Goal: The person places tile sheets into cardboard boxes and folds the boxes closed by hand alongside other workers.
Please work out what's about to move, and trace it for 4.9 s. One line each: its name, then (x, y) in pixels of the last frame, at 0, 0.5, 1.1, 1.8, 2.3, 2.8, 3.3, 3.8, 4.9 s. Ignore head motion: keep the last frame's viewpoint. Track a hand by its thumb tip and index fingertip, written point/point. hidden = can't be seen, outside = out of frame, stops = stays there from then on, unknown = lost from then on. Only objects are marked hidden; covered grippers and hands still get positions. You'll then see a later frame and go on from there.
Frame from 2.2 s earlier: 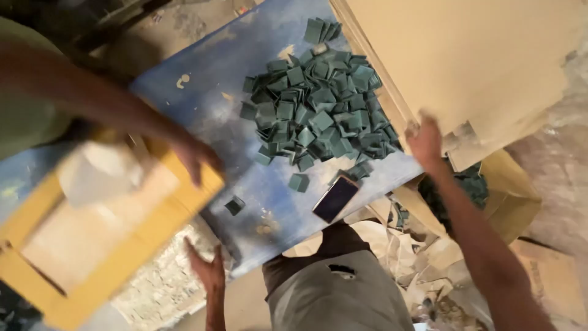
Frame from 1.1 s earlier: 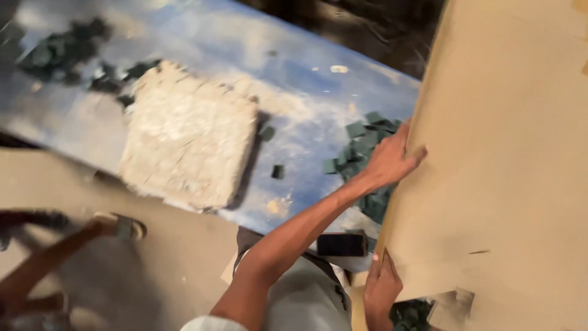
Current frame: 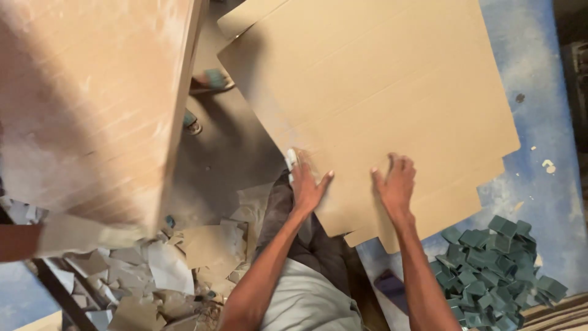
cardboard box blank with yellow outside: (367, 106) (418, 122) (451, 131) (451, 131) (451, 131) (451, 131) (451, 131) (451, 131) (419, 68)
green plastic corner protector: hidden hidden hidden (425, 246) (430, 264) (420, 275) (393, 197) outside outside
green plastic corner protector: hidden hidden hidden hidden hidden (510, 250) (473, 230) (424, 207) (396, 196)
left hand: (333, 175)/(298, 153) (298, 156)/(291, 153) (299, 192)/(299, 179) (303, 218)/(293, 204) (438, 275)/(428, 267) (420, 280)/(420, 269) (391, 202)/(384, 194) outside outside
right hand: (374, 170)/(392, 154) (347, 202)/(361, 179) (383, 219)/(391, 200) (414, 247)/(433, 243) (424, 261)/(425, 265) (496, 253)/(503, 249) (468, 234)/(479, 224) (420, 205)/(417, 206) (402, 198)/(397, 194)

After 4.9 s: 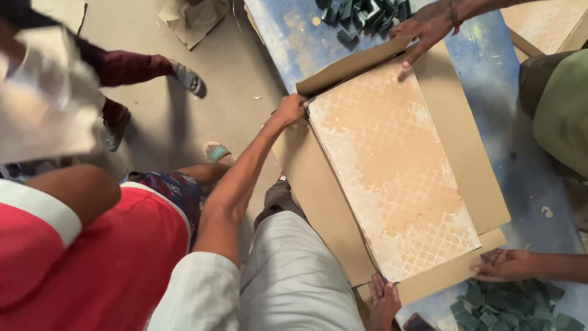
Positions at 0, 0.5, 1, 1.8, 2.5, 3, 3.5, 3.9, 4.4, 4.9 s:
cardboard box blank with yellow outside: (390, 175) (383, 171) (372, 169) (374, 171) (367, 176) (395, 229) (459, 190) (531, 167) (531, 167) hidden
green plastic corner protector: (307, 102) (292, 106) hidden hidden hidden hidden hidden hidden hidden hidden
left hand: (306, 103)/(302, 109) (289, 104)/(287, 72) (296, 131)/(306, 102) (306, 111)/(294, 110) (306, 103)/(300, 103) unknown
right hand: (390, 284)/(386, 277) (384, 278)/(386, 278) (370, 265)/(389, 262) (378, 275)/(366, 270) (378, 269)/(371, 260) (368, 306)/(367, 291) outside outside outside outside

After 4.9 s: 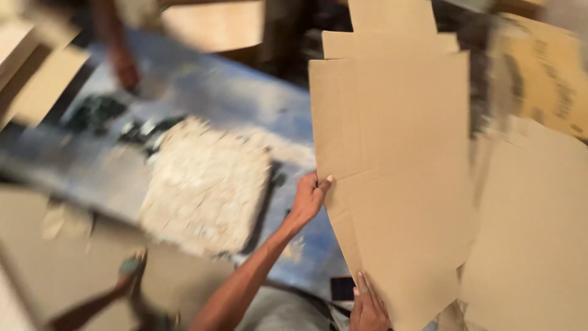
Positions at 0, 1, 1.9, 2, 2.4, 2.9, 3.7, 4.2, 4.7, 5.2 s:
cardboard box blank with yellow outside: (395, 170) (172, 181) (257, 161) stops
green plastic corner protector: hidden hidden (366, 218) (366, 218) (363, 224) (375, 251) (333, 280) (270, 254) (68, 169) (87, 160)
green plastic corner protector: hidden hidden hidden hidden hidden hidden (370, 204) (345, 264) (332, 234) (319, 241)
left hand: (330, 178)/(329, 176) (186, 277)/(194, 275) (214, 292)/(214, 292) (217, 305)/(216, 304) outside (374, 265)/(358, 250) (329, 280)/(329, 271) (267, 256)/(265, 250) (65, 161)/(64, 166) (86, 161)/(90, 163)
right hand: (356, 289)/(359, 275) (242, 209)/(245, 195) (313, 259)/(313, 240) (339, 255)/(341, 238) (364, 228)/(370, 212) (375, 253)/(371, 243) (371, 202)/(377, 207) (351, 267)/(339, 262) (332, 231)/(322, 233) (315, 236)/(322, 243)

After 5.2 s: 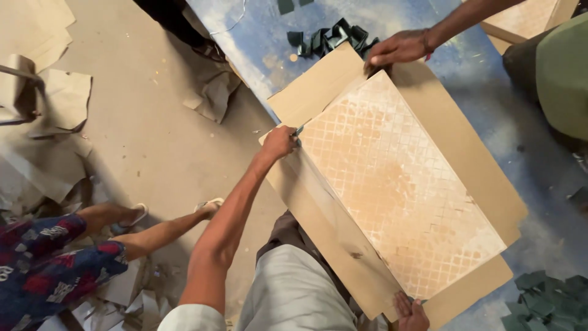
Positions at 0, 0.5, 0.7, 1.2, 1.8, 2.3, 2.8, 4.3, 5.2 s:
cardboard box blank with yellow outside: (395, 188) (395, 188) (387, 181) (391, 179) (377, 188) (384, 175) (375, 176) (366, 204) (519, 136)
left hand: (297, 135)/(296, 135) (292, 133)/(292, 131) (291, 132)/(276, 117) (288, 132)/(284, 125) (301, 150)/(299, 132) (299, 139)/(289, 139) (293, 132)/(285, 128) (335, 269)/(343, 247) outside/(409, 323)
right hand: (419, 298)/(415, 301) (416, 290)/(412, 293) (414, 292)/(409, 294) (415, 290)/(414, 291) (404, 283)/(411, 276) (407, 281)/(405, 275) (402, 296)/(407, 281) outside outside

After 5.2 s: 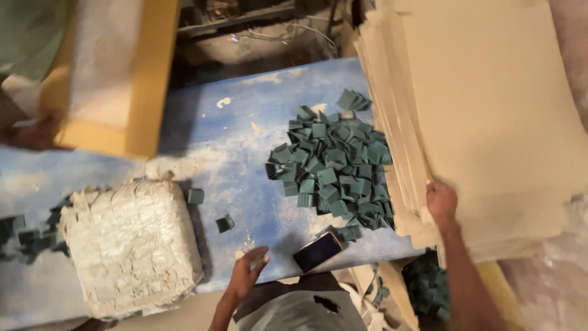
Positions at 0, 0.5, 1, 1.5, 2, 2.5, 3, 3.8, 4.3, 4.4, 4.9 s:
cardboard box blank with yellow outside: (492, 115) (309, 129) (99, 207) (89, 235) (100, 224) (64, 248) (89, 217) (125, 198) (140, 198) stops
green plastic corner protector: hidden hidden hidden hidden hidden hidden hidden (311, 174) (313, 204) (317, 204) (304, 220)
left hand: (267, 258)/(265, 247) (258, 171)/(270, 174) (98, 294)/(107, 285) (111, 309)/(116, 311) (116, 281)/(109, 282) (119, 280)/(125, 282) (115, 268)/(131, 273) (213, 264)/(213, 257) (305, 207)/(292, 189) (316, 207)/(311, 198) (299, 221)/(297, 218)
right hand: (425, 182)/(429, 183) (318, 270)/(321, 254) (193, 301)/(171, 294) (136, 274)/(130, 252) (118, 273)/(109, 243) (117, 281)/(103, 252) (188, 284)/(196, 272) (307, 174)/(316, 185) (326, 204)/(330, 201) (326, 209)/(324, 202) (337, 194)/(328, 191)

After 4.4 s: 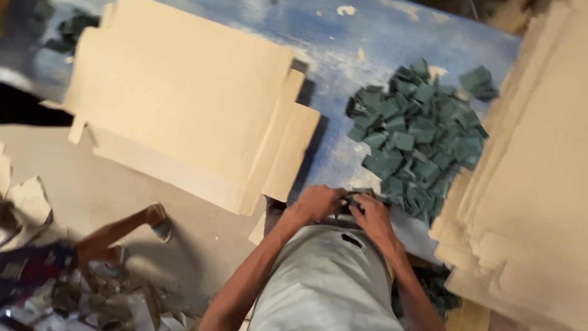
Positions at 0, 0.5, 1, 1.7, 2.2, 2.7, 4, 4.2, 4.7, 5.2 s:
cardboard box blank with yellow outside: (188, 106) (188, 106) (188, 106) (188, 106) (158, 106) (153, 97) stops
green plastic corner protector: (347, 197) (327, 205) (322, 203) (236, 201) (223, 199) (219, 184) (192, 199) (162, 195) (110, 155) (84, 117)
green plastic corner protector: (358, 202) (360, 201) (363, 193) (347, 164) (274, 142) (275, 139) (258, 144) (237, 155) (232, 169) (247, 181)
left hand: (346, 201)/(345, 189) (322, 203)/(320, 199) (328, 210)/(327, 203) (242, 199)/(242, 195) (224, 204)/(215, 194) (223, 193)/(218, 190) (195, 205)/(190, 198) (164, 198)/(161, 194) (105, 158)/(112, 158) (74, 113)/(88, 118)
right hand: (353, 206)/(354, 199) (369, 198)/(363, 190) (373, 194)/(359, 184) (354, 160)/(344, 162) (275, 138)/(276, 137) (275, 135)/(275, 139) (258, 147)/(263, 149) (238, 157)/(240, 159) (233, 164)/(237, 169) (246, 179)/(255, 179)

